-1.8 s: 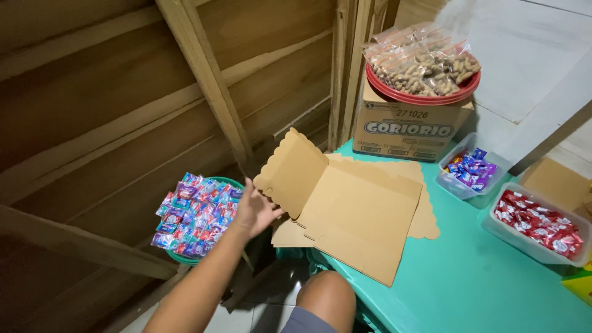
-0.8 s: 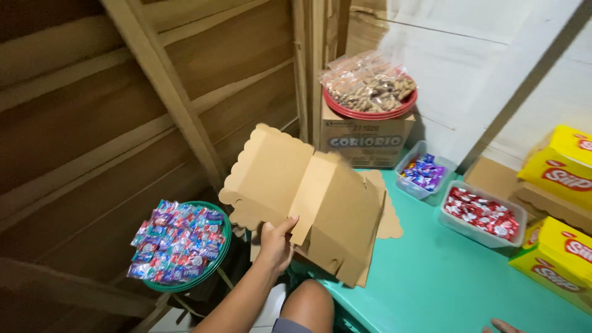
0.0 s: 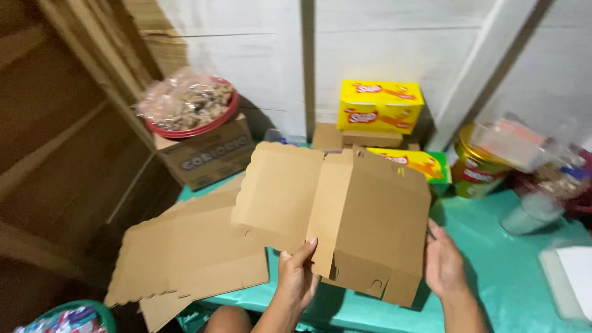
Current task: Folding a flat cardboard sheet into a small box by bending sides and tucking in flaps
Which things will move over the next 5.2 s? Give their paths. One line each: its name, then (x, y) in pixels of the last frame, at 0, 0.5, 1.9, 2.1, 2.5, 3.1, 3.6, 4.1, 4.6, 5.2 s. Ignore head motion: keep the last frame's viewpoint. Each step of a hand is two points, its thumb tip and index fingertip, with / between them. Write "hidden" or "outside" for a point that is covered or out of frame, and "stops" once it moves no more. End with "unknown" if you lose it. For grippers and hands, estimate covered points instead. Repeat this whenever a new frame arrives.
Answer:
flat brown cardboard box blank with scalloped edges: (340, 217) (369, 240) (387, 225) (385, 240) (381, 256) (379, 262) (376, 260) stops
left hand: (310, 242)/(315, 238) (263, 220)/(281, 220) (275, 224)/(281, 222) (266, 223)/(281, 216) (297, 242)/(299, 238) (298, 253)/(298, 238) (299, 254)/(298, 236) (299, 249)/(296, 231) (298, 238)/(298, 230) (297, 233)/(299, 227)
right hand: (437, 233)/(414, 216) (446, 248)/(455, 231) (490, 257)/(489, 240) (501, 258)/(482, 238) (462, 264)/(460, 253) (453, 277)/(455, 264) (438, 273)/(439, 258) (369, 254)/(366, 243) (310, 214)/(310, 210) (307, 227)/(305, 226)

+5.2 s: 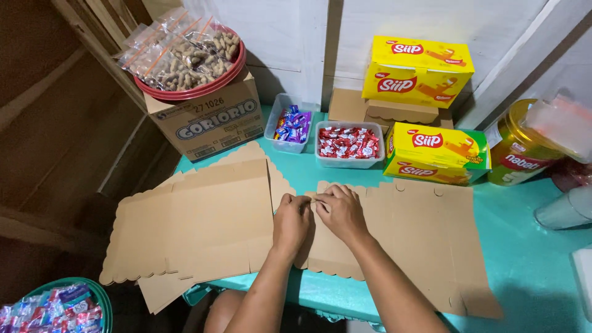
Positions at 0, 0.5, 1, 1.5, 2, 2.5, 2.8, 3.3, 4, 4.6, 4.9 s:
left hand: (307, 209)/(309, 203) (307, 209)/(310, 204) (308, 207)/(307, 204) (313, 210)/(313, 192) (310, 215)/(321, 196) (320, 207)/(324, 203) (315, 203)/(315, 197) (314, 203)/(311, 198) (323, 205)/(319, 202) (328, 205)/(327, 194) (330, 210)/(331, 196)
right hand: (318, 202)/(316, 201) (310, 197)/(308, 195) (342, 206)/(337, 202) (365, 201)/(362, 187) (368, 209)/(364, 202) (366, 210)/(364, 210) (346, 202)/(344, 203) (327, 203)/(324, 194) (361, 207)/(365, 213) (363, 205)/(356, 196) (391, 207)/(390, 190)

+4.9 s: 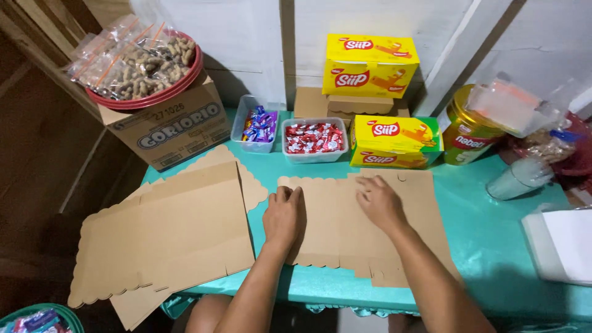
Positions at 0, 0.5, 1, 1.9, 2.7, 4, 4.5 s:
left hand: (301, 204)/(301, 191) (335, 197)/(333, 181) (340, 195)/(338, 181) (341, 201)/(338, 194) (335, 202)/(334, 199) (356, 200)/(355, 187) (365, 187)/(358, 180)
right hand: (359, 195)/(357, 180) (360, 188)/(357, 177) (365, 191)/(366, 176) (364, 203)/(363, 200) (364, 203)/(363, 200) (413, 199)/(413, 188) (411, 197)/(411, 186)

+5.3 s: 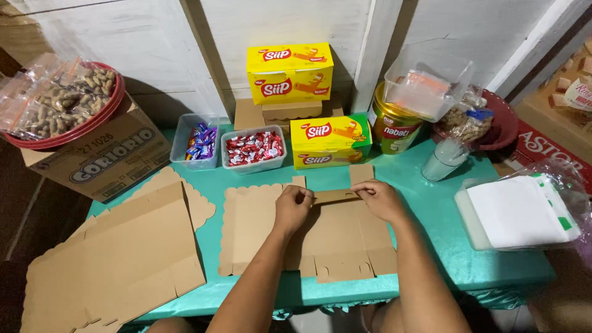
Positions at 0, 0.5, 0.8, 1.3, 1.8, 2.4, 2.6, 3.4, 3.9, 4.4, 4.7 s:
left hand: (309, 197)/(310, 198) (308, 202)/(311, 191) (304, 203)/(306, 183) (303, 202)/(310, 193) (314, 192)/(310, 194) (321, 198)/(317, 187) (329, 203)/(332, 191) (351, 193)/(349, 183) (348, 196)/(348, 184) (348, 195)/(351, 186) (352, 198)/(356, 195)
right hand: (362, 194)/(352, 190) (350, 197)/(346, 193) (323, 201)/(319, 199) (334, 200)/(330, 195) (355, 191)/(355, 184) (352, 192)/(346, 187) (365, 185)/(362, 182) (373, 182)/(373, 178) (366, 180)/(371, 177) (375, 189)/(375, 185) (384, 198)/(378, 194)

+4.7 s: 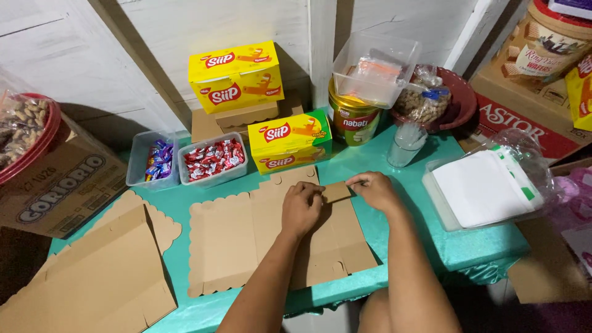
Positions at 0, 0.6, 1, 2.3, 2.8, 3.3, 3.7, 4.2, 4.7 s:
flat brown cardboard box blank with scalloped edges: (278, 235) (278, 235) (277, 234) (285, 230) (273, 231) (264, 234) (268, 230) stops
left hand: (320, 196)/(324, 191) (325, 200)/(322, 189) (319, 198)/(319, 190) (311, 208)/(316, 196) (187, 270)/(192, 253) (192, 290)/(190, 286) (196, 274)/(196, 269) (196, 262)/(197, 256) (195, 262)/(199, 255)
right hand: (354, 189)/(348, 186) (341, 189)/(337, 188) (331, 187)/(329, 183) (333, 189)/(329, 175) (215, 277)/(211, 261) (199, 290)/(199, 281) (207, 272)/(202, 269) (201, 271)/(201, 271) (196, 274)/(192, 271)

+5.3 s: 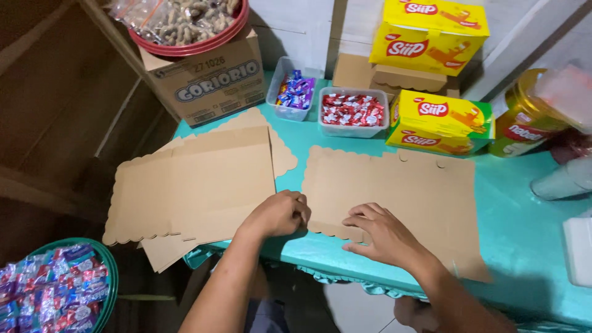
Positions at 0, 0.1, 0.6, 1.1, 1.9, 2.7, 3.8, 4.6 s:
left hand: (301, 219)/(302, 226) (302, 221)/(303, 227) (313, 231)/(321, 217) (328, 214)/(323, 212) (321, 208)/(319, 206) (324, 204)/(322, 206) (370, 229)/(371, 226) (376, 222)/(371, 219)
right hand: (348, 248)/(347, 228) (356, 250)/(355, 229) (364, 245)/(364, 228) (368, 219)/(365, 215) (350, 221)/(349, 219) (347, 223)/(343, 215) (392, 259)/(392, 233) (402, 223)/(402, 215)

